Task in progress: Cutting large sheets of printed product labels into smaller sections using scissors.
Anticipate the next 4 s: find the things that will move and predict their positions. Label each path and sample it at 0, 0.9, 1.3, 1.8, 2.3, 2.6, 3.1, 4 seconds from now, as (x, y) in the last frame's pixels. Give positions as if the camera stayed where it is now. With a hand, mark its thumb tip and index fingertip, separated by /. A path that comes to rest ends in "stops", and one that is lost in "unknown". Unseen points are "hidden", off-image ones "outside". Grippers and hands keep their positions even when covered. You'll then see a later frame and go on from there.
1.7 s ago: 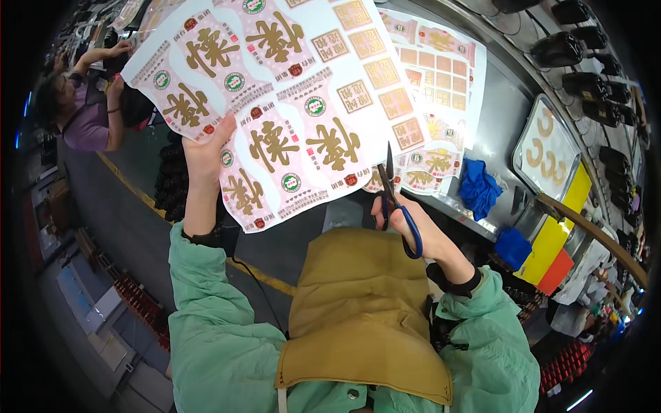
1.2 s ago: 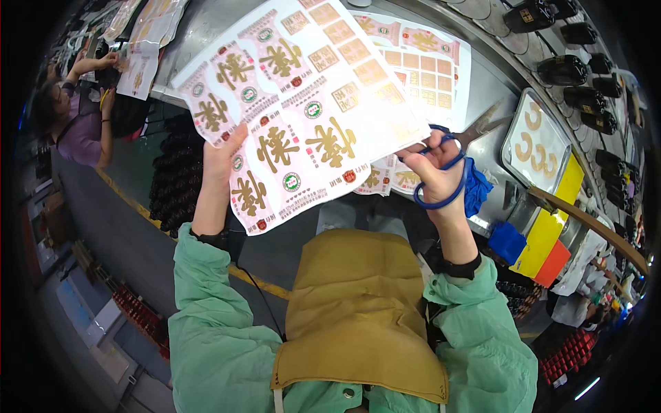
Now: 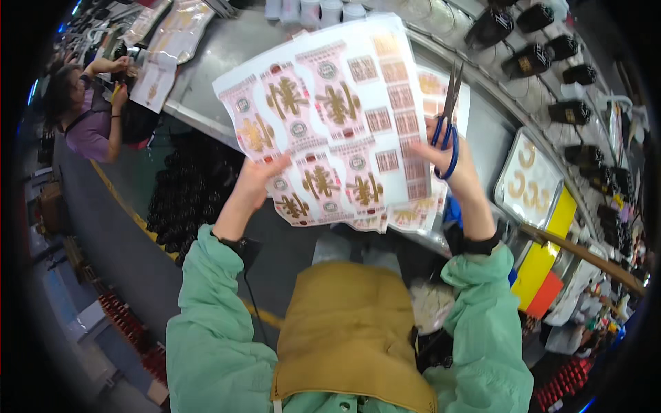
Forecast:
blue-handled scissors: (447, 116) (448, 74) (465, 124) (543, 155) (531, 160) (505, 156) (514, 158) (518, 147)
sheet of six pink and gold labels: (320, 134) (326, 140) (335, 206) (412, 174) (469, 145) (451, 126) (472, 124) (475, 122)
left hand: (286, 161)/(283, 141) (297, 153)/(295, 139) (275, 219)/(301, 166) (314, 213)/(316, 176) (389, 188)/(382, 163) (406, 169)/(393, 145) (421, 142)/(408, 122) (425, 143)/(417, 122)
right hand: (413, 145)/(415, 124) (425, 91)/(420, 41) (436, 141)/(454, 129) (519, 150)/(524, 135) (502, 156)/(509, 144) (487, 151)/(493, 143) (502, 149)/(509, 141) (504, 141)/(506, 134)

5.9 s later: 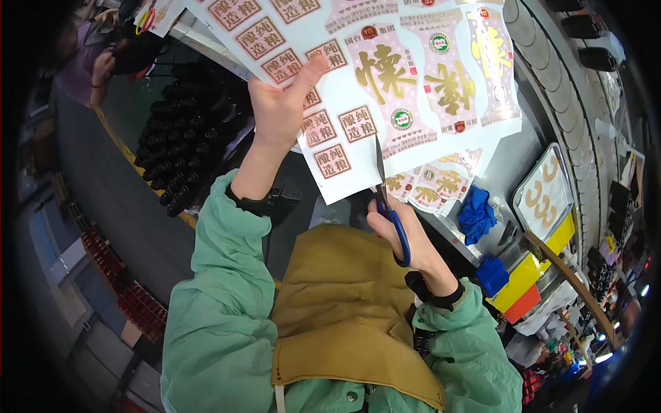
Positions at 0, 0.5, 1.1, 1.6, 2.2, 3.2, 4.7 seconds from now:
blue-handled scissors: (385, 201) (409, 203) (417, 203) (415, 207) (403, 203) (393, 199) (409, 153)
sheet of six pink and gold labels: (403, 62) (407, 65) (429, 73) (429, 84) (433, 98) (430, 100) (449, 91)
left hand: (320, 61)/(317, 49) (338, 77)/(331, 65) (356, 83)/(354, 71) (367, 104)/(367, 90) (364, 115)/(365, 100) (357, 116)/(360, 103) (384, 126)/(384, 110)
right hand: (369, 214)/(383, 226) (379, 203)/(375, 203) (398, 213)/(400, 222) (400, 222)/(410, 233) (391, 213)/(392, 226) (382, 213)/(389, 221) (381, 200)/(379, 200)

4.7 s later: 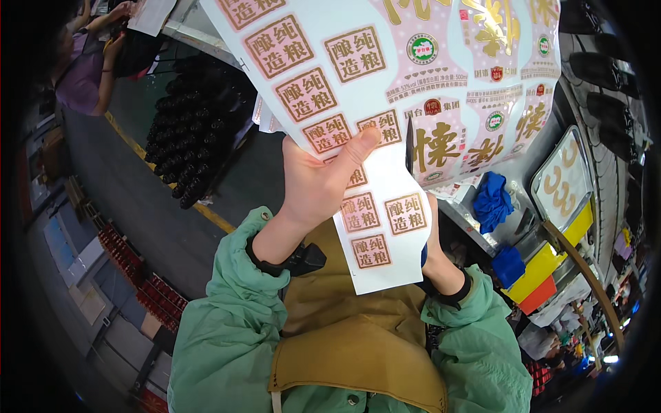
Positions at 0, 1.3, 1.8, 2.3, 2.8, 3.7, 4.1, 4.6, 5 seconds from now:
blue-handled scissors: (410, 155) (376, 216) (368, 222) (363, 229) (357, 234) (335, 218) (324, 217) (322, 222) (316, 230)
sheet of six pink and gold labels: (454, 88) (395, 141) (390, 142) (404, 146) (412, 157) (367, 155) (358, 152) (350, 156) (345, 159)
left hand: (371, 136)/(371, 115) (340, 191)/(345, 176) (328, 201)/(336, 185) (317, 216)/(327, 189) (308, 223)/(321, 195) (297, 209)/(305, 194) (288, 212)/(297, 191) (294, 216)/(301, 197) (289, 221)/(288, 197)
right hand: (376, 211)/(377, 207) (356, 219)/(352, 232) (346, 231)/(340, 245) (343, 245)/(346, 257) (346, 251)/(352, 262) (327, 235)/(342, 246) (315, 232)/(325, 242) (308, 232)/(311, 245) (296, 237)/(287, 239)

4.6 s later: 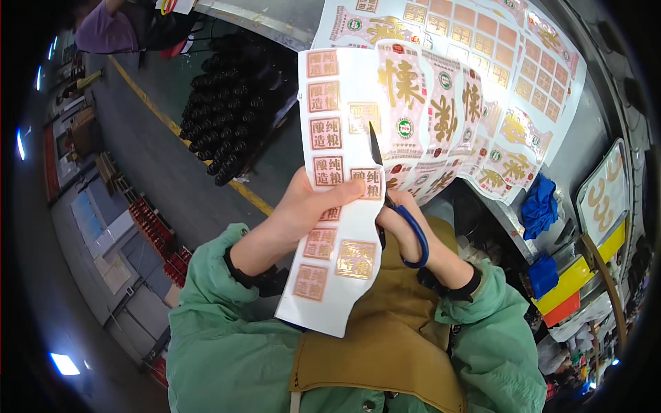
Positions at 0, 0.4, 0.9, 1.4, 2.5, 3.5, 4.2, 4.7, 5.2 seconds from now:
blue-handled scissors: (386, 198) (376, 207) (366, 216) (387, 214) (490, 227) (417, 141) (423, 148) (416, 162) (422, 162)
sheet of six pink and gold labels: (423, 129) (416, 132) (413, 141) (442, 139) (577, 156) (465, 132) (466, 128) (459, 128) (470, 117)
left hand: (359, 188)/(366, 169) (352, 194)/(351, 168) (333, 118)/(332, 102) (351, 103)/(356, 88) (483, 126)/(498, 109) (391, 96)/(392, 88) (388, 111)/(391, 101) (378, 102)/(381, 92) (378, 88)/(384, 78)
right hand: (371, 208)/(371, 223) (355, 214)/(343, 215) (345, 222)/(340, 218) (367, 217)/(359, 209) (311, 255)/(299, 221) (399, 202)/(376, 195) (426, 229)/(396, 218) (403, 180)/(395, 176) (405, 165)/(396, 176)

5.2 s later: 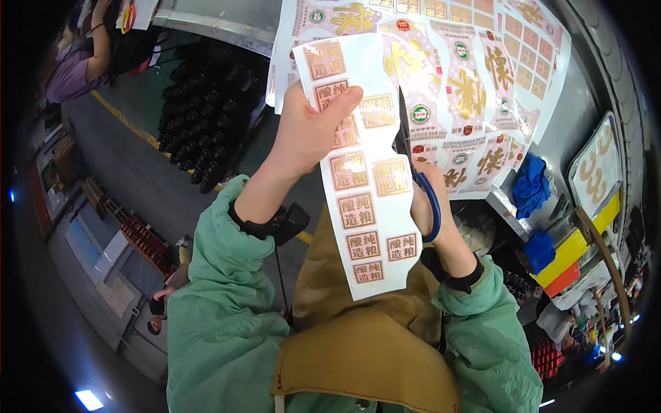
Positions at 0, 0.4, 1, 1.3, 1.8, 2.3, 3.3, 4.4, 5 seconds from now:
blue-handled scissors: (410, 163) (412, 145) (413, 120) (415, 87) (400, 43) (508, 105) (506, 125) (595, 246) (579, 230)
sheet of six pink and gold labels: (460, 119) (464, 108) (467, 88) (475, 86) (457, 85) (457, 85) (457, 85) (562, 228) (546, 198)
strip of square gold labels: hidden hidden hidden (340, 153) (332, 132) (300, 54) (242, 6) stops
stack of narrow cut label sheets: hidden hidden hidden hidden hidden hidden outside outside (433, 57)
left hand: (357, 93)/(362, 80) (361, 90)/(367, 81) (362, 78)/(370, 70) (365, 63)/(375, 58) (360, 40)/(370, 42) (293, 13)/(300, 8) (314, 94)/(307, 91) (431, 130)/(404, 98) (419, 102)/(371, 75)
right hand: (393, 169)/(384, 179) (400, 153)/(394, 171) (392, 126)/(393, 147) (396, 93)/(394, 118) (385, 46)/(392, 82) (490, 115)/(505, 121) (482, 141)/(499, 148) (571, 247)/(581, 229) (556, 234)/(566, 216)

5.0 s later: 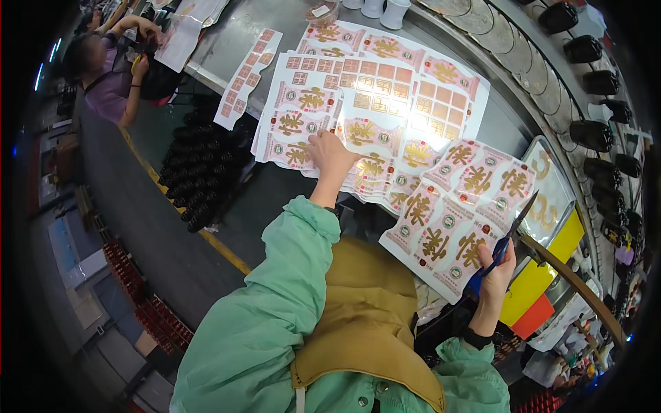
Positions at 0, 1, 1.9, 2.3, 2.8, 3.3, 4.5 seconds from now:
blue-handled scissors: (507, 239) (479, 209) (460, 107) (447, 92) (371, 71) (373, 70) (389, 58)
sheet of six pink and gold labels: (456, 212) (439, 189) (433, 206) stops
stack of narrow cut label sheets: (372, 124) (366, 128) (370, 124) (371, 120) (363, 137) (357, 145) (326, 113)
left hand: (358, 157)/(324, 138) (357, 166)/(343, 146) (307, 123)/(312, 100) (317, 134)/(316, 122) (349, 185)/(334, 182) (341, 193)/(335, 188) (272, 142)/(263, 139)
right hand: (480, 246)/(493, 231) (465, 221)/(475, 220) (433, 118)/(444, 106) (423, 109)/(434, 97) (379, 85)/(382, 72) (376, 86)/(381, 75) (364, 84)/(371, 69)

